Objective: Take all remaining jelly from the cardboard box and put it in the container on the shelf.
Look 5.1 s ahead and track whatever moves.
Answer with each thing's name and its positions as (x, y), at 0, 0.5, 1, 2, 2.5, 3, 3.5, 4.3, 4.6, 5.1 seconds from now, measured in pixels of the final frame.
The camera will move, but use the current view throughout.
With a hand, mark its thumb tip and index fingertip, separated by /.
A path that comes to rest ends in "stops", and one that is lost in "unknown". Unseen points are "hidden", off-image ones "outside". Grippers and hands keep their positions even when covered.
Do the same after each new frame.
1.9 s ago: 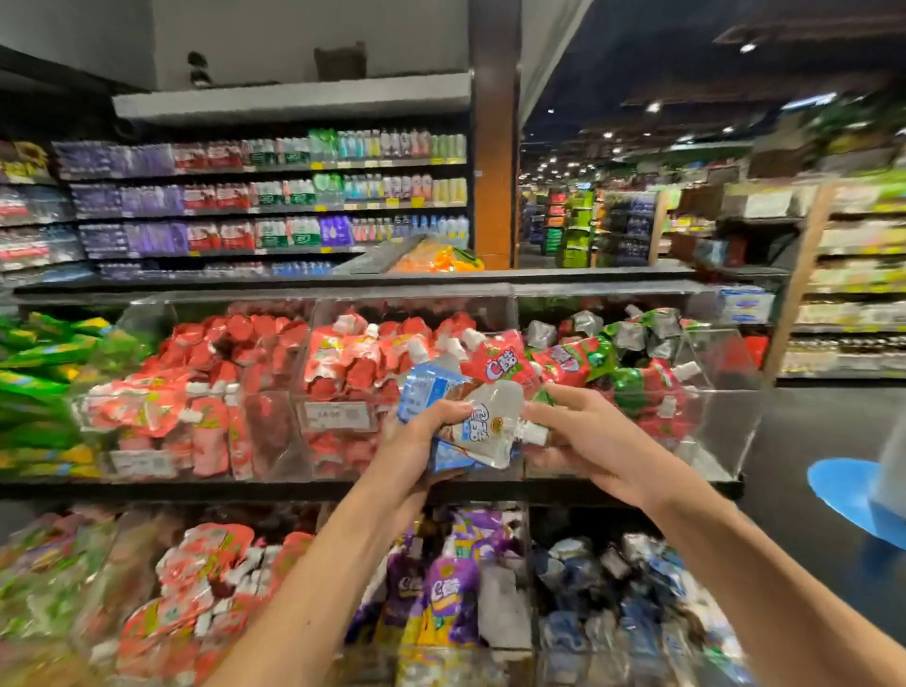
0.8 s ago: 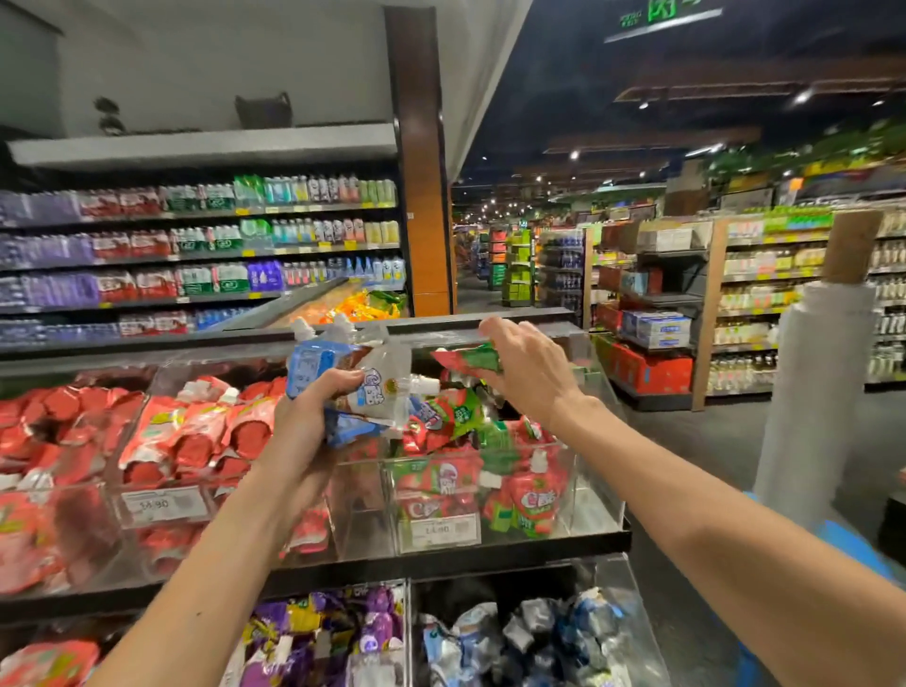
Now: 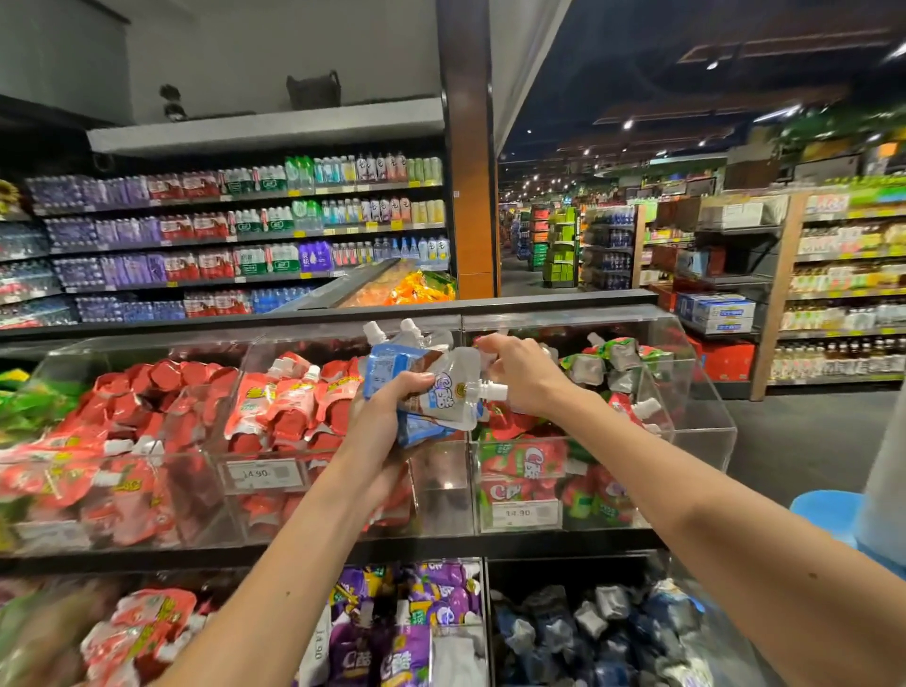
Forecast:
bunch of blue and white jelly pouches: (425, 387) (398, 428) outside (711, 635) (675, 655) (590, 646) (561, 624) (626, 623) (626, 623) hidden
left hand: (432, 382)/(432, 375) (404, 422)/(421, 416) outside outside/(587, 673) outside/(588, 605) (575, 684)/(565, 632) (517, 615)/(513, 597) (615, 636)/(610, 630) outside outside
right hand: (505, 382)/(483, 342) (480, 377)/(453, 415) outside (737, 629)/(729, 638) (701, 640)/(691, 642) (599, 616)/(580, 631) (562, 619)/(566, 591) (657, 646)/(661, 667) outside outside

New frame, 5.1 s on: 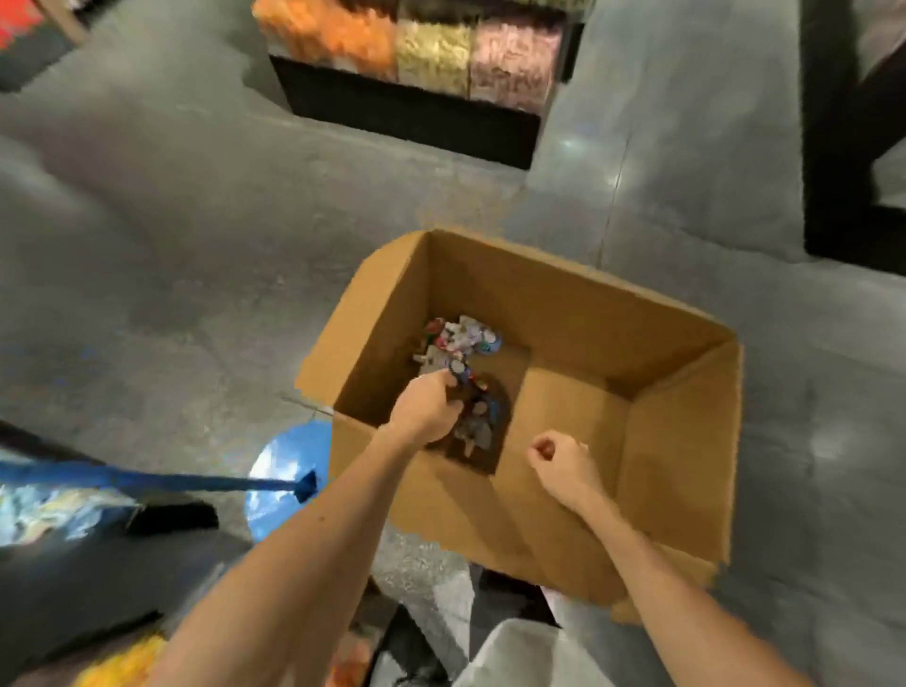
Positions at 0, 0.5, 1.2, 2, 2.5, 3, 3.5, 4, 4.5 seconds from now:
blue and white jelly pouch: (450, 365) (450, 365) (449, 370) (428, 377) (402, 376) (17, 555) hidden outside (272, 415)
small bunch of blue and white jelly pouches: (478, 422) (478, 422) (498, 413) (487, 378) (501, 389) (353, 410) outside (292, 480) (460, 448)
blue and white jelly pouch: (473, 336) (473, 336) (473, 336) (470, 348) (470, 366) (235, 375) hidden outside (289, 380)
red and green jelly pouch: hidden hidden hidden hidden (431, 404) (178, 511) hidden outside (317, 445)
left hand: (457, 402)/(455, 386) (463, 389)/(465, 328) (448, 382)/(446, 359) (439, 373)/(425, 382) (419, 359)/(414, 366) (21, 497)/(114, 508) unknown
right hand: (529, 450)/(526, 453) (482, 430)/(508, 418) (491, 414)/(503, 410) (484, 373)/(493, 362) (490, 382)/(505, 372) (331, 407)/(330, 377) unknown

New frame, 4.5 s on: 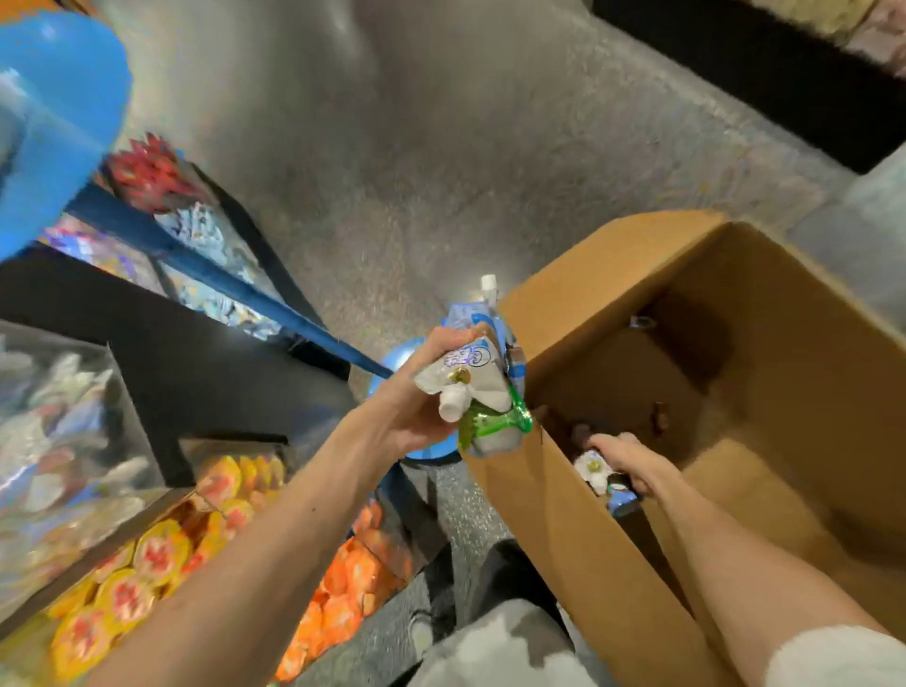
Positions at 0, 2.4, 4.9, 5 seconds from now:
blue and white jelly pouch: (467, 365) outside hidden hidden
small bunch of blue and white jelly pouches: (606, 479) outside outside outside
red and green jelly pouch: (494, 424) outside hidden hidden
left hand: (488, 331)/(499, 352) outside unknown
right hand: (581, 444)/(590, 459) outside outside outside

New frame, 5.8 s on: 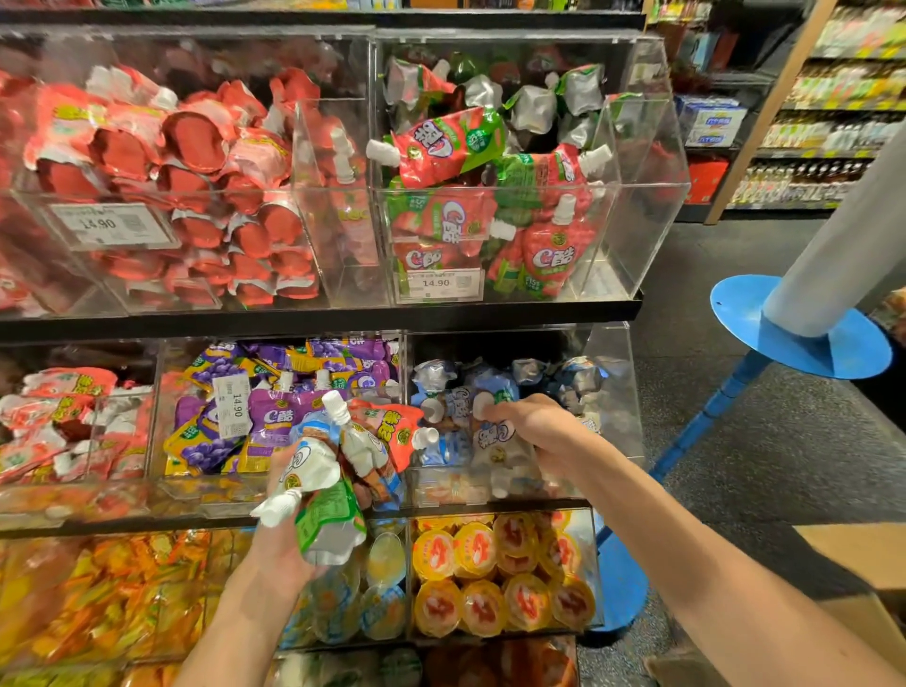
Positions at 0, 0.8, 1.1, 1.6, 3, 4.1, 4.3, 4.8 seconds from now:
blue and white jelly pouch: (311, 459) (355, 441) (372, 434) (381, 437) outside outside outside (215, 242)
small bunch of blue and white jelly pouches: (498, 432) (537, 418) (526, 416) (490, 402) stops
blue and white jelly pouch: (367, 453) (407, 439) (424, 433) (431, 431) (80, 314) outside outside (332, 311)
red and green jelly pouch: (330, 520) (374, 507) (391, 501) (402, 505) (100, 431) (31, 212) (76, 211) (285, 402)
red jelly pouch: (392, 429) (437, 421) (455, 418) (464, 422) (183, 246) (252, 126) (267, 129) hidden
right hand: (476, 413)/(498, 416) (553, 414)/(553, 381) (529, 402)/(524, 374) (507, 374)/(504, 374) (148, 191)/(211, 181) (224, 159)/(258, 101) (242, 157)/(268, 133) (255, 281)/(300, 255)

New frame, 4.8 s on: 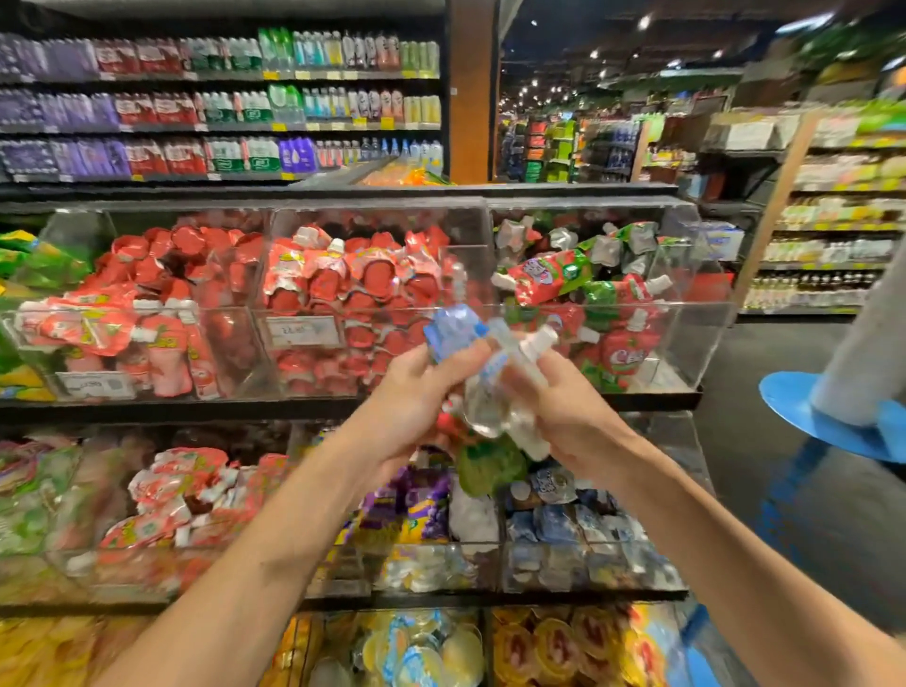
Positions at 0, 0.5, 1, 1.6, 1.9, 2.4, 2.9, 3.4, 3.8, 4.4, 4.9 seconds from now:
blue and white jelly pouch: (460, 344) (629, 505) (637, 474) (558, 440) (567, 451) (619, 453) (548, 484) stops
blue and white jelly pouch: (521, 390) (654, 557) (678, 528) (636, 487) (626, 507) (669, 517) (669, 517) hidden hidden hidden hidden
red and green jelly pouch: (481, 456) (552, 571) (602, 546) (523, 497) (530, 507) (580, 515) (617, 536) (633, 472) (598, 394) (625, 222) (622, 258)
left hand: (500, 344)/(504, 357) (602, 505)/(592, 479) (623, 485)/(618, 477) (545, 436)/(537, 421) (549, 448)/(546, 435) (603, 455)/(591, 456) (634, 480)/(614, 488) (659, 454)/(635, 412) (590, 386)/(557, 339) (613, 248)/(603, 208) (613, 241)/(598, 241)
right hand: (480, 368)/(473, 352) (638, 551)/(632, 521) (693, 516)/(684, 515) (650, 472)/(641, 464) (643, 510)/(628, 508) (640, 462)/(631, 442) (658, 502)/(642, 459) (641, 448)/(613, 462) (595, 401)/(597, 383) (651, 225)/(683, 179) (638, 263)/(657, 271)

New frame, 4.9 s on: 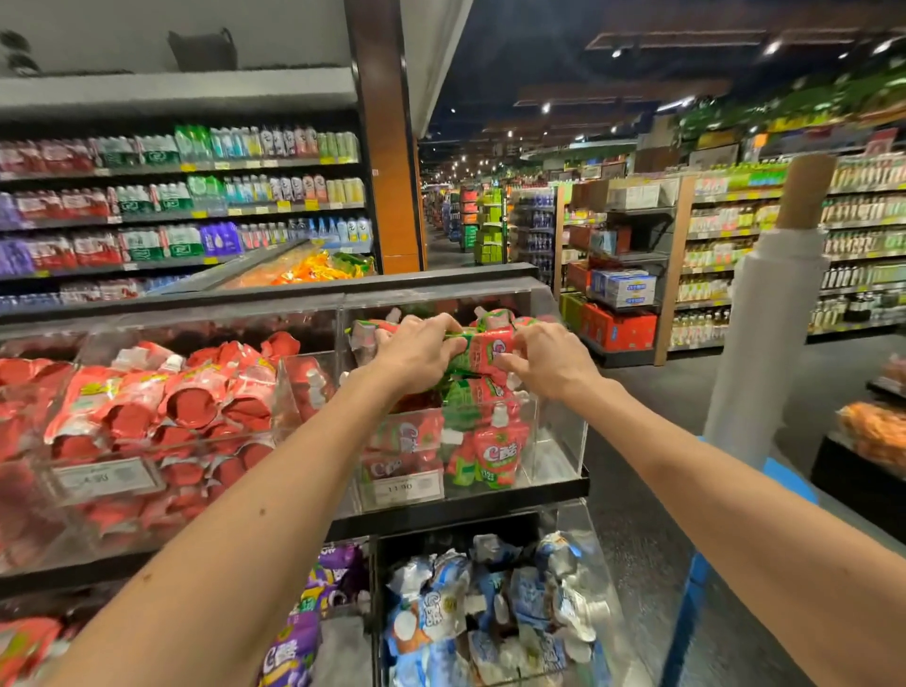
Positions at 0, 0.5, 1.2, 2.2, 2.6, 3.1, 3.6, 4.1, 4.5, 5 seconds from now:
large open cardboard box: outside outside outside hidden hidden hidden outside (895, 395) (721, 356) (614, 410)
left hand: (462, 336)/(455, 334) (470, 363)/(453, 314) outside outside outside outside outside (824, 441)/(784, 427) (673, 390)/(656, 386) (582, 453)/(572, 449)
right hand: (494, 355)/(517, 359) (500, 373)/(514, 353) outside unknown

